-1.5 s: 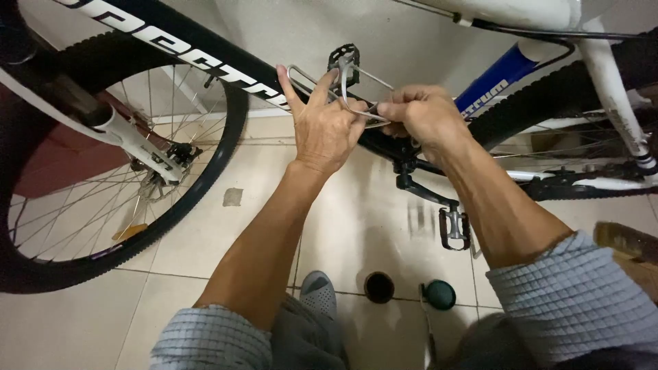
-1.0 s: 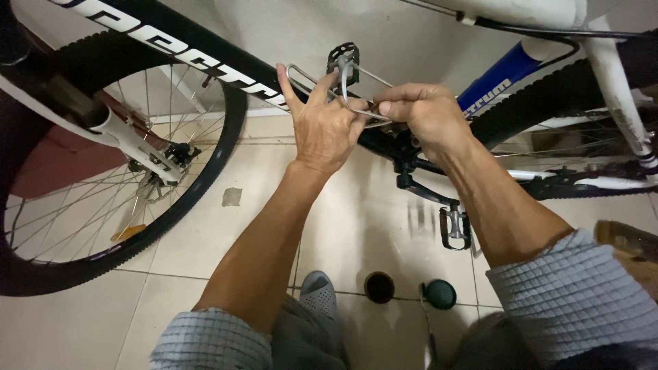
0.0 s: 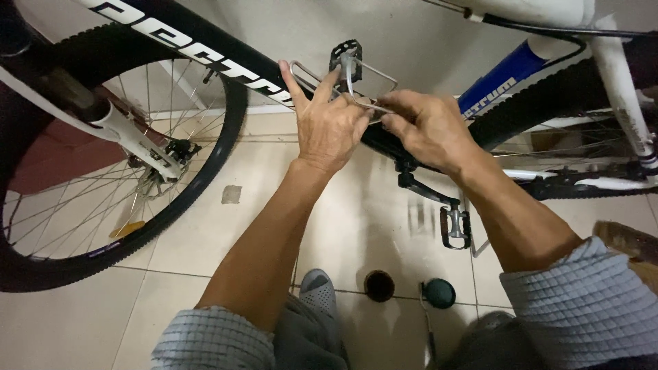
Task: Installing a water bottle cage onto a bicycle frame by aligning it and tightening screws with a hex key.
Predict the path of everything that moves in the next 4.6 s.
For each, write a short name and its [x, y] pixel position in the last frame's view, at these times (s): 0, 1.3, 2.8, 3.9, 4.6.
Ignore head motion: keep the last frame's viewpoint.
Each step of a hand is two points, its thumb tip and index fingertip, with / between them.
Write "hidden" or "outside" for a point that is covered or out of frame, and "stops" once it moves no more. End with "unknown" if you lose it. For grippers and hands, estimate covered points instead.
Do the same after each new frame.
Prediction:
right hand: [385, 120]/[378, 102] [380, 109]/[381, 98] [383, 113]/[390, 95] [386, 101]/[390, 112] [379, 99]/[383, 105]

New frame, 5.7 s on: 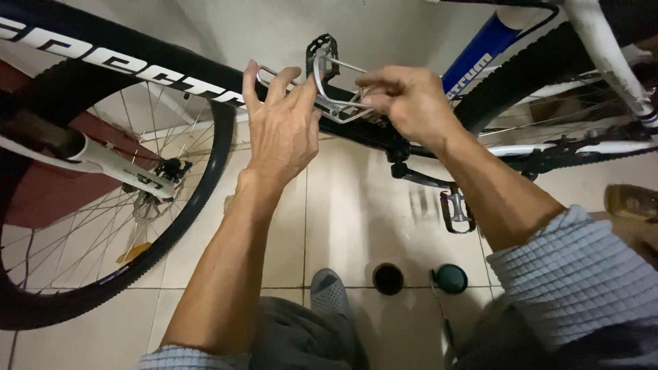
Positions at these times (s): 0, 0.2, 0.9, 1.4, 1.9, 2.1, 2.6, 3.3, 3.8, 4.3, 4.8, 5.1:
left hand: [313, 110]/[319, 71] [312, 109]/[317, 70] [317, 110]/[322, 71] [311, 109]/[314, 68] [307, 108]/[310, 69] [299, 103]/[308, 74] [281, 102]/[301, 59] [290, 101]/[303, 62] [290, 94]/[306, 59] [286, 88]/[304, 58] [288, 82]/[307, 54] [290, 83]/[307, 56]
right hand: [366, 103]/[355, 83] [361, 97]/[368, 106] [363, 101]/[362, 106] [356, 99]/[350, 93] [362, 104]/[351, 99] [366, 101]/[353, 100] [357, 100]/[351, 89] stops

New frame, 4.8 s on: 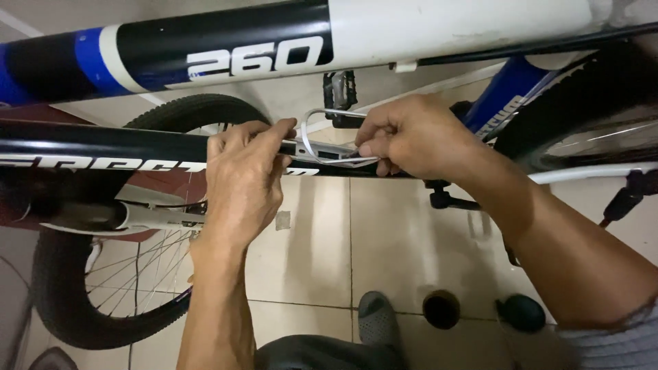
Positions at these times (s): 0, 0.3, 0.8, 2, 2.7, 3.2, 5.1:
left hand: [279, 153]/[293, 123] [280, 154]/[294, 125] [282, 158]/[295, 128] [270, 158]/[289, 128] stops
right hand: [367, 151]/[359, 144] [366, 151]/[358, 144] [364, 150]/[356, 145] [361, 150]/[355, 153] [359, 151]/[353, 156] [359, 153]/[357, 156] [493, 314]/[489, 311]

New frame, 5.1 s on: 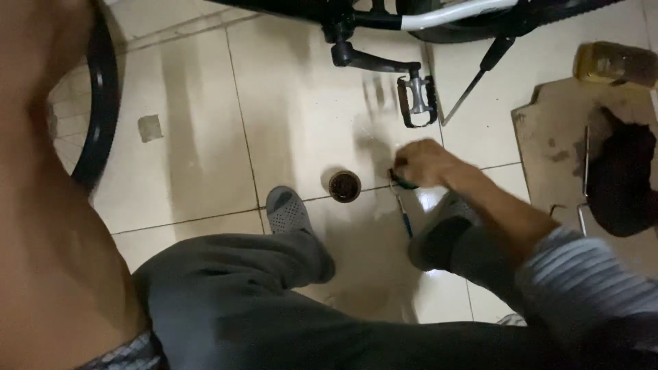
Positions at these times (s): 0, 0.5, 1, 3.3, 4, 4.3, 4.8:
right hand: [398, 170]/[393, 170] outside outside [416, 187]/[415, 180] [391, 183]/[407, 184] [402, 194]/[404, 192] [407, 197]/[407, 197]

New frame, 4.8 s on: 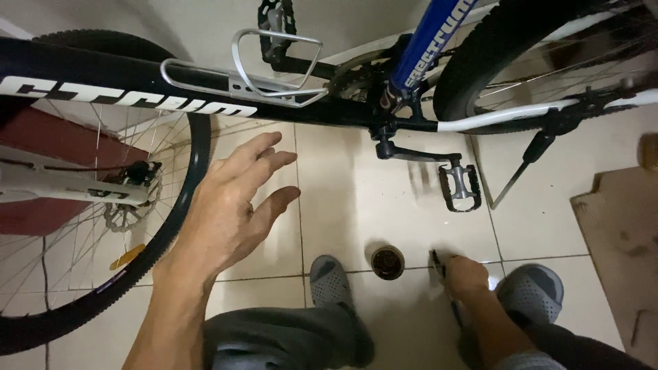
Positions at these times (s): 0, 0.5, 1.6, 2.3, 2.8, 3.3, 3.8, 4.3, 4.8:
left hand: [293, 193]/[294, 162] [297, 201]/[299, 165] [300, 206]/[300, 174] [303, 200]/[301, 168] [305, 204]/[306, 172] [311, 206]/[313, 173] [311, 208]/[312, 174] [311, 210]/[313, 176] [316, 209]/[320, 173]
right hand: [453, 282]/[454, 282] [448, 278]/[447, 274] [453, 280]/[455, 272] [481, 275]/[473, 261] [477, 275]/[476, 259] [474, 274]/[473, 267] [500, 268]/[497, 266] [483, 279]/[473, 272] [479, 273]/[477, 271]

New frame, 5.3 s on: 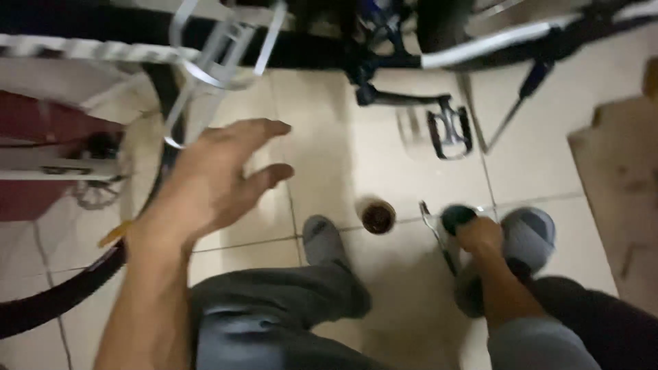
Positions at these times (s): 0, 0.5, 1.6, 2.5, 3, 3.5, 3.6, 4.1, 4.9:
silver wire bottle cage: [218, 60] [207, 40] [191, 14] [190, 5] [173, 1] outside outside outside outside
small dark screw: hidden hidden hidden [308, 119] [190, 33] [158, 46] [156, 46] [136, 34] [127, 6]
left hand: [286, 169]/[284, 129] [238, 130]/[232, 95] [157, 66]/[141, 22] [150, 49]/[120, 1] [196, 74]/[122, 28] [186, 66]/[146, 41] [172, 59]/[141, 40] [137, 47]/[125, 33] [124, 16]/[124, 9]
right hand: [467, 230]/[471, 239] [440, 231]/[458, 238] [448, 226]/[453, 219] [311, 116]/[311, 96] [197, 28]/[200, 20] [171, 43]/[176, 30] [164, 38]/[172, 27] [174, 25]/[177, 32] [211, 15]/outside

